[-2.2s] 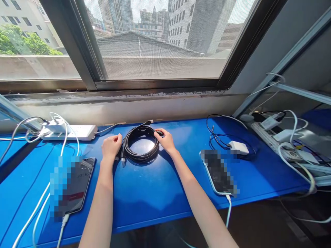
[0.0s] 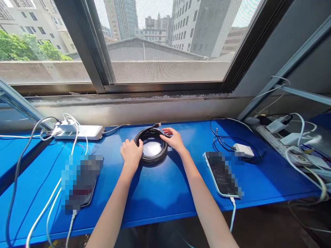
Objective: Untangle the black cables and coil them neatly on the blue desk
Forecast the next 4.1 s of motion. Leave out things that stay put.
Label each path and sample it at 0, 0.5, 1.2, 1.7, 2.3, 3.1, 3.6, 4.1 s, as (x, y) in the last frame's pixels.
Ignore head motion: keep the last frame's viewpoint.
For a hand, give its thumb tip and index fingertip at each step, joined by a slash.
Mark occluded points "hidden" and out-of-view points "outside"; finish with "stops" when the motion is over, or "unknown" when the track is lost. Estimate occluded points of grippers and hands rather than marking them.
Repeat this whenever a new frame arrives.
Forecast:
black coiled HDMI cable: (152, 143) (176, 137) (190, 131) (186, 122) (143, 138) (137, 129) stops
black coiled cable bundle: (152, 147) (177, 141) (185, 142) stops
left hand: (139, 139)/(137, 144) (165, 147)/(165, 145) (167, 148)/(167, 134) (173, 152)/(174, 141) (162, 149)/(164, 147) (143, 139)/(145, 133) (142, 135)/(149, 132) (147, 137)/(150, 137)
right hand: (159, 136)/(160, 131) (184, 130)/(184, 127) (205, 122)/(206, 122) (204, 122)/(203, 122) (150, 139)/(147, 132) (165, 143)/(163, 134) (146, 145)/(141, 144) (146, 146)/(146, 148)

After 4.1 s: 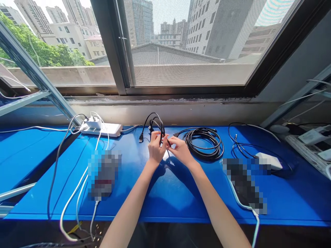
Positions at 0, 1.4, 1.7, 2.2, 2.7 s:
black coiled HDMI cable: (156, 129) (151, 125) (156, 126) (158, 132) (151, 117)
left hand: (165, 137)/(167, 137) (121, 130)/(127, 133) (136, 126)/(140, 129) (145, 125)/(151, 122) (163, 108)/(147, 91)
right hand: (163, 145)/(162, 147) (208, 122)/(202, 116) (198, 123)/(193, 117) (184, 126)/(178, 120) (174, 100)/(167, 96)

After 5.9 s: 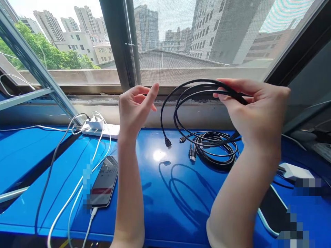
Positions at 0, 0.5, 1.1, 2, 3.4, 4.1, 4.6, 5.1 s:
black coiled HDMI cable: (203, 110) (198, 98) (168, 111) (166, 99) (198, 64) (171, 107) (173, 110) (175, 112)
left hand: (163, 85)/(159, 95) (175, 93)/(174, 101) (144, 91)/(144, 108) (140, 92)/(142, 104) unknown
right hand: (216, 94)/(213, 81) (212, 88)/(217, 65) (169, 102)/(166, 97) (181, 94)/(183, 83) (210, 71)/(209, 49) (175, 100)/(189, 75) (179, 97)/(182, 84) (185, 92)/(182, 87)

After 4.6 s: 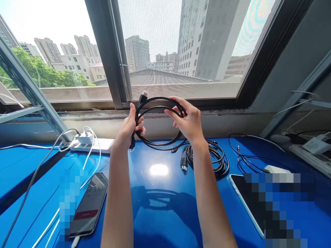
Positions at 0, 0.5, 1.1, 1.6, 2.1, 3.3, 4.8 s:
black coiled HDMI cable: (159, 122) (161, 124) (171, 124) (166, 128) (164, 132) (164, 136) (157, 161)
left hand: (136, 100)/(139, 123) (138, 99)/(145, 117) (147, 99)/(150, 107) (149, 104)/(150, 112) (164, 109)/(159, 125) (158, 108)/(152, 128) unknown
right hand: (164, 110)/(166, 100) (168, 106)/(166, 102) (175, 103)/(175, 103) (166, 112)/(164, 111) (166, 112)/(165, 111) (158, 113)/(163, 121) (164, 144)/(161, 142)

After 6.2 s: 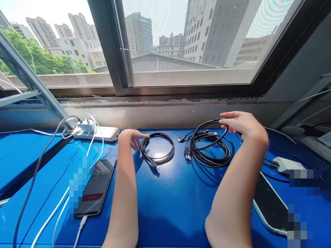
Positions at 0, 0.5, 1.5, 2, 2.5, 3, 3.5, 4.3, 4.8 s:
black HDMI cable: (208, 136) (207, 116) (180, 112) (176, 107) (182, 104) (158, 93) (168, 108) (154, 106) (179, 115)
left hand: (151, 135)/(145, 141) (153, 137)/(146, 138) (179, 91)/(170, 109) (179, 91)/(173, 109) (157, 58)/(175, 64) (153, 61)/(164, 52) (165, 69)/(179, 80) (153, 62)/(161, 67) (159, 66)/(167, 89)
right hand: (220, 123)/(216, 118) (218, 95)/(218, 86) (200, 76)/(195, 61) (200, 67)/(189, 59) unknown

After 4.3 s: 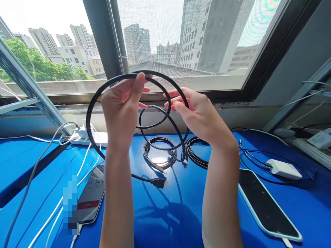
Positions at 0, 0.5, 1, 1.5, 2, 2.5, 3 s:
black HDMI cable: (147, 114) (170, 122) (168, 112) (148, 145) (147, 132) (166, 124) (188, 139)
left hand: (146, 74)/(153, 79) (151, 78)/(159, 97) (160, 96)/(152, 106) (122, 87)/(126, 110) (98, 92)/(104, 114) (88, 97)/(91, 114) (158, 139)/(161, 133)
right hand: (170, 100)/(163, 94) (178, 89)/(172, 77) (176, 94)/(166, 69) (140, 127)/(143, 135) (181, 84)/(175, 60) (297, 65)/(290, 39) (261, 70)/(254, 47)

